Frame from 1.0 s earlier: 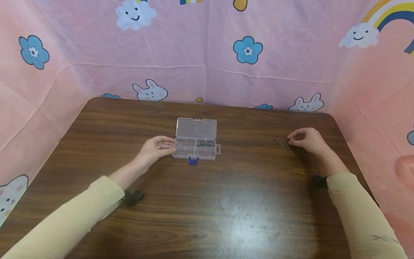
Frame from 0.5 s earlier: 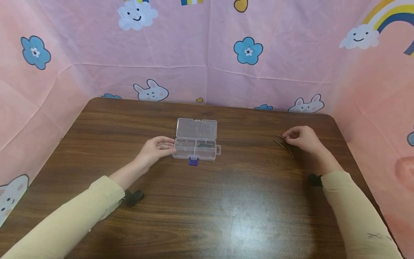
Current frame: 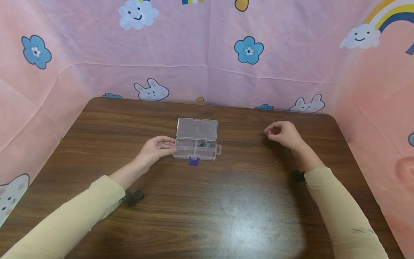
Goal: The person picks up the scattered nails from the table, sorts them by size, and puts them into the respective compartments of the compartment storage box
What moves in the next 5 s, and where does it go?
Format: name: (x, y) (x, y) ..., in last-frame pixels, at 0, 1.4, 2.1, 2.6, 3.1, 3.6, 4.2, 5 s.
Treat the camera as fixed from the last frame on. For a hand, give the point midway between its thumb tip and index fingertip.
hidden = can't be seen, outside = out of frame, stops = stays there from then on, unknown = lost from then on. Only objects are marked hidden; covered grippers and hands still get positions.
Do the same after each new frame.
long dark nail: (265, 133) (215, 133) (204, 140) (203, 142) (204, 142) hidden hidden hidden
right hand: (260, 134) (212, 134) (201, 140) (201, 141) (200, 141) (209, 132) (235, 128) (268, 131)

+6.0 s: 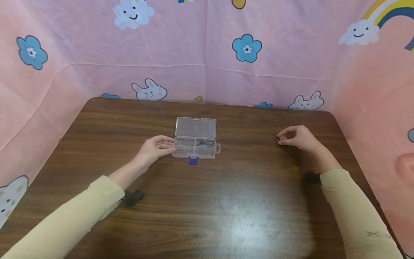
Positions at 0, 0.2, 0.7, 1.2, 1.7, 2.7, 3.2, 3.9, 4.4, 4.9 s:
long dark nail: (278, 142) (278, 141) (277, 140) (266, 136) (248, 133) (218, 134) (208, 139) (203, 142) (203, 143) hidden
right hand: (271, 140) (270, 140) (270, 139) (260, 135) (243, 132) (213, 134) (203, 138) (198, 142) (198, 141) (211, 134)

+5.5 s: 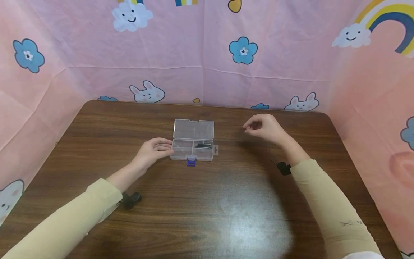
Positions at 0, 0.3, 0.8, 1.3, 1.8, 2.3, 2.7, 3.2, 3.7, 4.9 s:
long dark nail: (287, 150) (287, 150) (287, 150) (287, 150) (287, 150) (287, 150) (287, 148) (286, 148) (276, 142) (238, 138)
right hand: (238, 130) (250, 131) (267, 136) (276, 141) (281, 145) (280, 149) (281, 148) (280, 149) (271, 144) (233, 138)

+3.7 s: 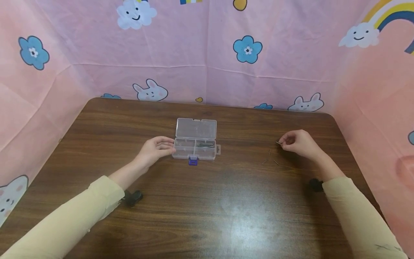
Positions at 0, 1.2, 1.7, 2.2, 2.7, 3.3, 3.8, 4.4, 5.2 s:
long dark nail: (279, 143) (241, 138) (224, 138) (210, 140) (204, 141) (203, 143) (204, 144) hidden hidden
right hand: (274, 145) (235, 138) (220, 138) (207, 139) (199, 141) (198, 143) (199, 141) (219, 136) (248, 143)

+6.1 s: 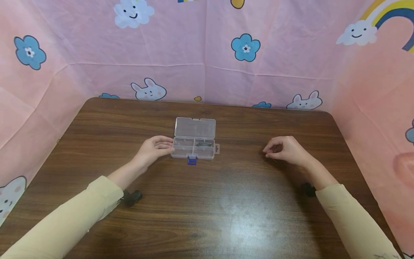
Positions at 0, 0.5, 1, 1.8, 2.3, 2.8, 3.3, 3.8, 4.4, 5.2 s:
short thin nail: (267, 158) (267, 158) (266, 158) (258, 151) (242, 145) (226, 142) (211, 145) (205, 149) (204, 153) (204, 153)
right hand: (259, 154) (259, 158) (258, 160) (252, 151) (237, 145) (221, 143) (207, 145) (200, 148) (200, 148) (233, 138)

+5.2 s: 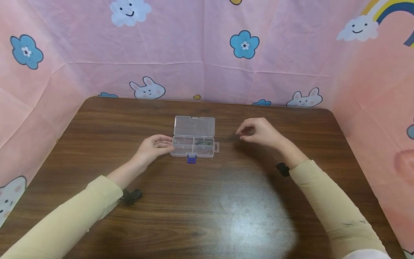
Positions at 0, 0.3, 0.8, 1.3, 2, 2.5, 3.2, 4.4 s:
short thin nail: (268, 150) (268, 150) (268, 150) (268, 150) (268, 150) (269, 149) (267, 149) (237, 141)
right hand: (232, 136) (244, 136) (257, 141) (261, 145) (263, 148) (262, 149) (262, 151) (234, 142)

